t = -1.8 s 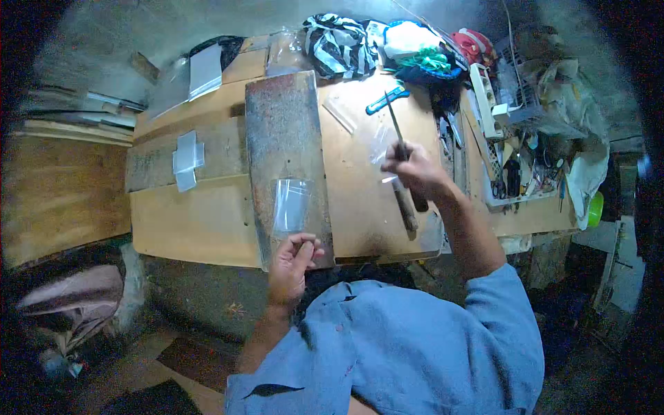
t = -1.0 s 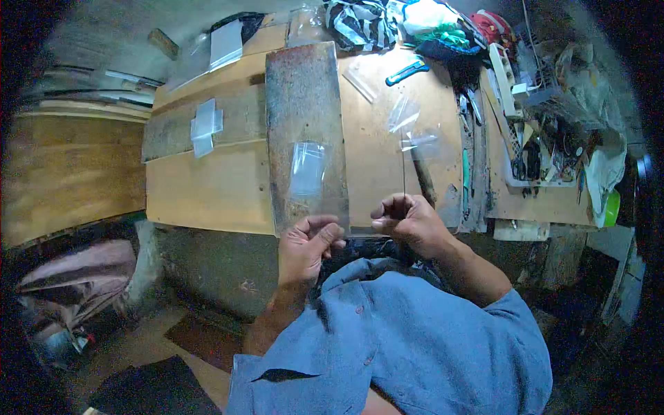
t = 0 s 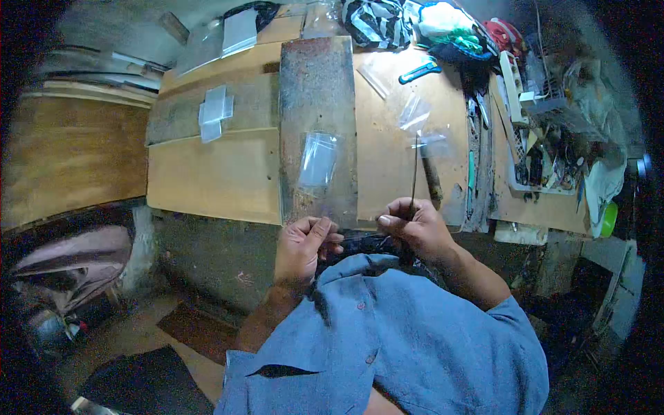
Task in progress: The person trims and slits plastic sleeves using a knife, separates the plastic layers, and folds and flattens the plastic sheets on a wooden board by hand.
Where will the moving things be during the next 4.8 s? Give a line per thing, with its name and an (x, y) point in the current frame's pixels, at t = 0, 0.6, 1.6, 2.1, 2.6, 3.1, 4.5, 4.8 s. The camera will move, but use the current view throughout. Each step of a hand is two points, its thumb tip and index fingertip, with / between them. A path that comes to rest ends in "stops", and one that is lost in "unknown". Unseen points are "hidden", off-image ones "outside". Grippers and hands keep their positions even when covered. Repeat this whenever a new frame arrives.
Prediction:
large dark-handled kitchen knife: (413, 197) (369, 219) (353, 225) (323, 232) (312, 223) (309, 220) (314, 209) (324, 202)
single clear plastic sleeve: (353, 216) (330, 239) (291, 203) (291, 220) (301, 218) (297, 225) (286, 218) (284, 211)
left hand: (325, 219)/(331, 227) (309, 235)/(309, 235) (282, 206)/(289, 214) (289, 216)/(295, 219) (298, 230)/(302, 230) (283, 228)/(291, 229) (267, 206)/(271, 202) (259, 204)/(263, 199)
right hand: (382, 219)/(384, 221) (351, 234)/(356, 235) (361, 243)/(365, 214) (340, 248)/(341, 221) (333, 243)/(330, 212) (330, 239)/(328, 206) (301, 224)/(307, 217) (307, 217)/(313, 211)

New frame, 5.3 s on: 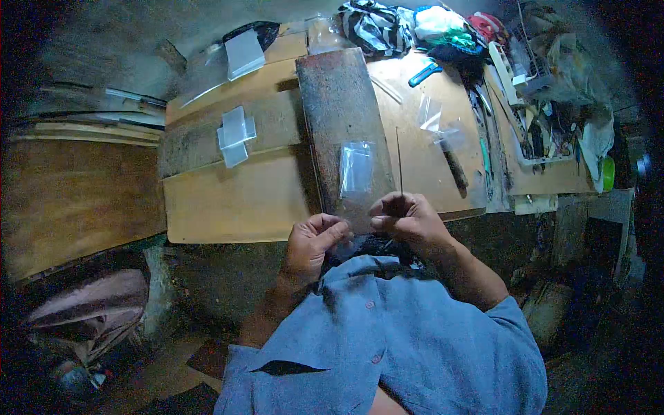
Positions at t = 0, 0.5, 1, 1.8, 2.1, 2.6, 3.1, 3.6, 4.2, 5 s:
large dark-handled kitchen knife: (402, 195) (395, 208) (390, 224) (365, 225) (397, 167) (416, 150) (425, 157) stops
single clear plastic sleeve: (358, 221) (358, 220) (324, 211) (344, 233) (340, 234) (338, 210) (354, 194) (356, 173) hidden hidden
stack of clear plastic sleeves: (356, 168) (356, 168) (356, 168) (356, 168) (356, 168) (356, 168) (356, 168) (356, 168) (359, 167) (379, 167)
left hand: (342, 224)/(345, 223) (349, 227)/(351, 231) (306, 215)/(312, 219) (351, 246)/(353, 250) (347, 253)/(346, 257) (347, 216)/(349, 219) (362, 204)/(363, 206) (343, 197)/(335, 186) (364, 194)/(341, 161) (380, 195)/(371, 162)
right hand: (374, 222)/(375, 214) (374, 221)/(373, 217) (399, 239)/(396, 218) (375, 238)/(368, 209) (400, 184)/(396, 163) (422, 161)/(425, 145) (369, 192)/(366, 194) (369, 162)/(376, 153) (378, 170)/(395, 154) (387, 163)/(395, 158)

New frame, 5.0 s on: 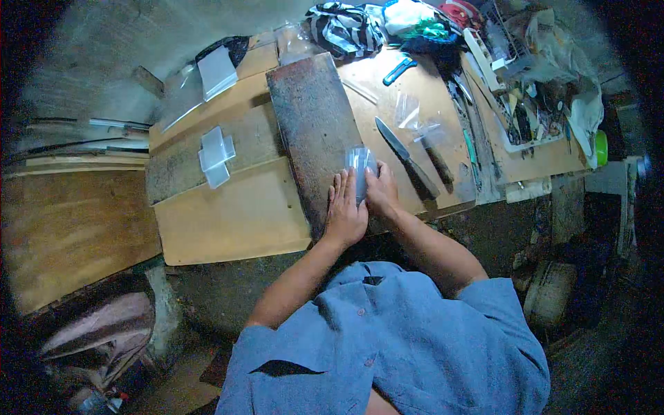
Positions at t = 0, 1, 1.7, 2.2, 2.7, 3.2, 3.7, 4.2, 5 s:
stack of clear plastic sleeves: (359, 173) (353, 200) (337, 203) (336, 212) (345, 206) (345, 209) (343, 221) (341, 210) (341, 210)
left hand: (362, 202)/(349, 170) (349, 196)/(349, 186) (334, 198)/(340, 191) (335, 202)/(335, 194) (327, 210)/(322, 206) (334, 213)/(333, 205) (331, 218)/(332, 209) (333, 205)/(339, 199) (330, 204)/(333, 200)
right hand: (367, 167)/(375, 162) (356, 194)/(354, 187) (347, 199)/(346, 197) (339, 224)/(335, 209) (362, 204)/(365, 196) (358, 207)/(357, 196) (350, 210)/(350, 202) (347, 204)/(346, 194) (346, 198)/(345, 194)

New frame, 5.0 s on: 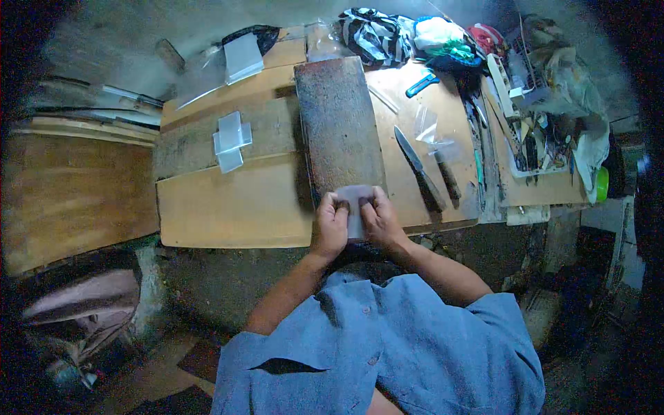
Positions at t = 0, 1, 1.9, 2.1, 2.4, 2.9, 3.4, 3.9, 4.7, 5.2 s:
stack of clear plastic sleeves: (355, 211) (362, 180) (354, 218) (355, 211) (356, 211) (353, 204) (355, 185) (347, 193) (354, 221) (360, 197)
left hand: (345, 204)/(347, 200) (326, 212)/(320, 202) (345, 214)/(345, 208) (337, 211)/(337, 208) (348, 212)/(345, 205) (343, 196)/(344, 192) (347, 181)/(352, 178) (346, 184)/(362, 175) (358, 209)/(368, 194) (353, 196)/(362, 192)
right hand: (362, 200)/(360, 196) (378, 183)/(379, 179) (365, 220)/(361, 207) (373, 208)/(375, 200) (368, 210)/(369, 197) (362, 199)/(362, 197) (360, 186)/(357, 179) (354, 204)/(360, 182) (357, 221)/(336, 177) (371, 186)/(370, 181)

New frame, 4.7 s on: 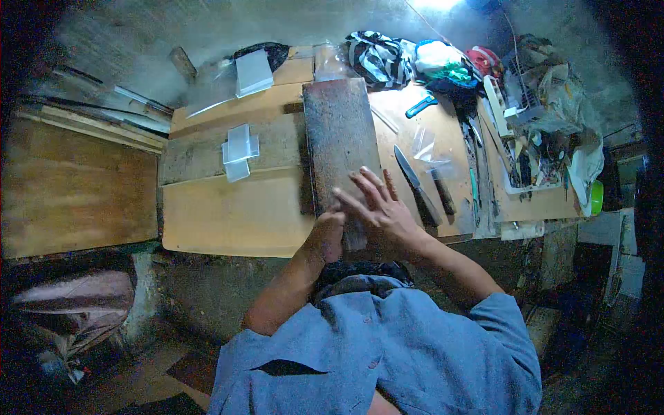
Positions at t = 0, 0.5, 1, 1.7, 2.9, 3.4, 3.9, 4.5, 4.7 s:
stack of clear plastic sleeves: (354, 230) (360, 208) (358, 206) (356, 208) (355, 224) stops
left hand: (359, 220)/(368, 206) (354, 207)/(363, 204) (352, 203)/(356, 200) (346, 199)/(349, 205) (345, 204)/(347, 207) (348, 207)/(348, 208) (338, 215)/(345, 208) (345, 210)/(348, 207) (347, 210)/(351, 207)
right hand: (357, 229)/(340, 186) (371, 198)/(370, 193) (368, 203)/(365, 200) (361, 203)/(361, 203) (374, 202)/(365, 189) (360, 211)/(357, 204) (368, 215)/(361, 207) (372, 194)/(360, 186) (360, 199)/(352, 191)

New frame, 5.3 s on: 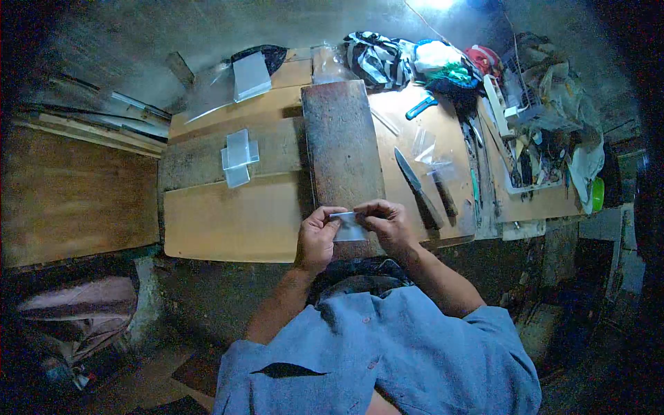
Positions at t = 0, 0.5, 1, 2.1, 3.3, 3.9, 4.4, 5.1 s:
stack of clear plastic sleeves: (350, 226) (348, 224) (350, 227) (352, 221) (360, 213) (364, 193) (356, 188) (361, 229)
left hand: (340, 217)/(345, 213) (341, 215)/(345, 210) (343, 218)/(346, 214) (337, 215)/(337, 213) (354, 208)/(360, 204) (337, 211)/(335, 213) (328, 223)/(325, 223) (350, 221)/(349, 216)
right hand: (363, 219)/(358, 212) (359, 226)/(355, 210) (360, 222)/(356, 213) (367, 218)/(370, 213) (364, 213)/(362, 208) (374, 194)/(377, 190) (370, 192)/(369, 186) (369, 226)/(369, 219)

